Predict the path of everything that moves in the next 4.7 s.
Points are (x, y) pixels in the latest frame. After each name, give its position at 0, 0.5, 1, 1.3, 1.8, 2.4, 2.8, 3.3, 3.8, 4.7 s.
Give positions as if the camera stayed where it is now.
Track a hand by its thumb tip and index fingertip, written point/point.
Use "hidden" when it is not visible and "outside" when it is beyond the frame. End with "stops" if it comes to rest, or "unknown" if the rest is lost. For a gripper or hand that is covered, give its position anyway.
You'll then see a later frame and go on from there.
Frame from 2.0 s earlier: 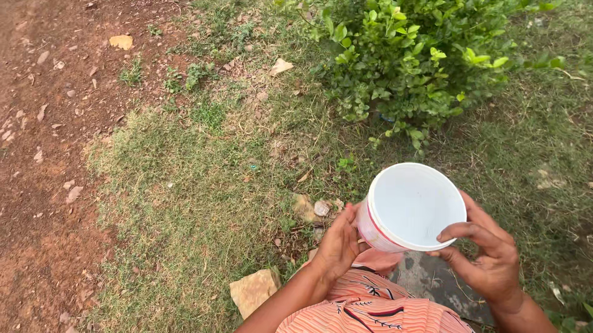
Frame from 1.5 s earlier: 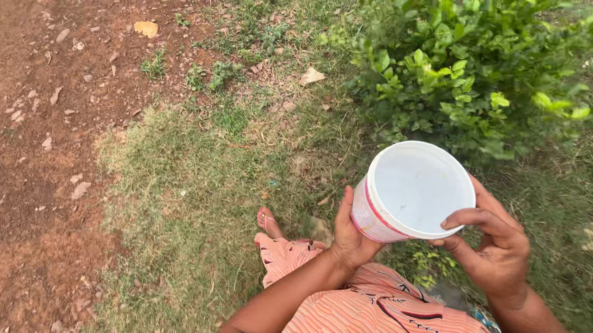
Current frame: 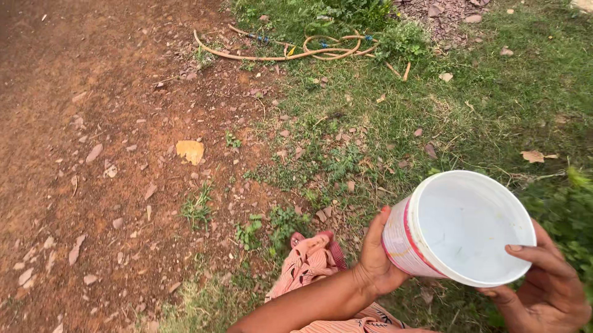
white plastic bucket with pink label: (459, 229) (388, 90) (328, 32) outside outside outside outside outside outside outside
left hand: (384, 206)/(425, 206) (338, 81)/(368, 87) (291, 31)/(311, 34) outside outside outside outside outside outside outside
right hand: (487, 277)/(518, 239) (398, 115)/(422, 92) (333, 46)/(361, 15) (305, 2)/outside outside outside outside outside outside outside

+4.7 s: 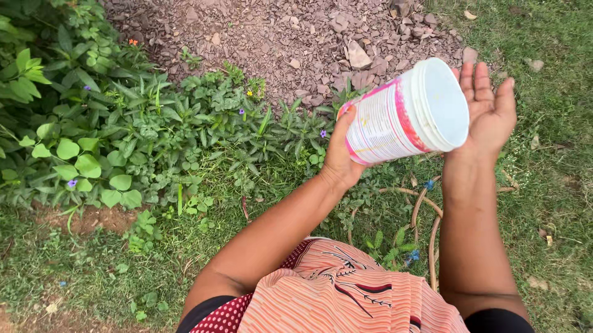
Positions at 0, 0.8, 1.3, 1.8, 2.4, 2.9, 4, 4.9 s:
white plastic bucket with pink label: (404, 113) (390, 74) (402, 62) (406, 44) (384, 39) (359, 40) (280, 41) (214, 38)
left hand: (349, 108)/(376, 103) (338, 69)/(361, 70) (353, 59)/(378, 62) (359, 36)/(386, 37) (338, 34)/(364, 36) (314, 37)/(337, 38) (237, 45)/(268, 43) (169, 42)/(203, 38)
right hand: (514, 81)/(479, 64) (473, 51)/(461, 40) (497, 42)/(481, 37) (496, 7)/(462, 7) outside outside outside (290, 0)/(271, 5)

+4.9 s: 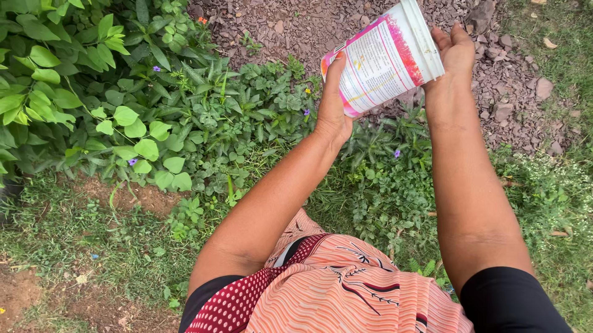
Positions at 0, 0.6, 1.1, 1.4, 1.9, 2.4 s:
white plastic bucket with pink label: (382, 59) (311, 49) (285, 47) (281, 45) (305, 47) (331, 48)
left hand: (337, 57)/(358, 54) (263, 45)/(295, 45) (237, 43)/(264, 41) (233, 39)/(258, 37) (258, 39)/(281, 35) (286, 39)/(303, 37)
right hand: (459, 26)/(427, 25) (398, 23)/(372, 19) (375, 20)/(352, 17) (369, 12)/(343, 8) (396, 27)/(371, 21) (426, 42)/(403, 34)

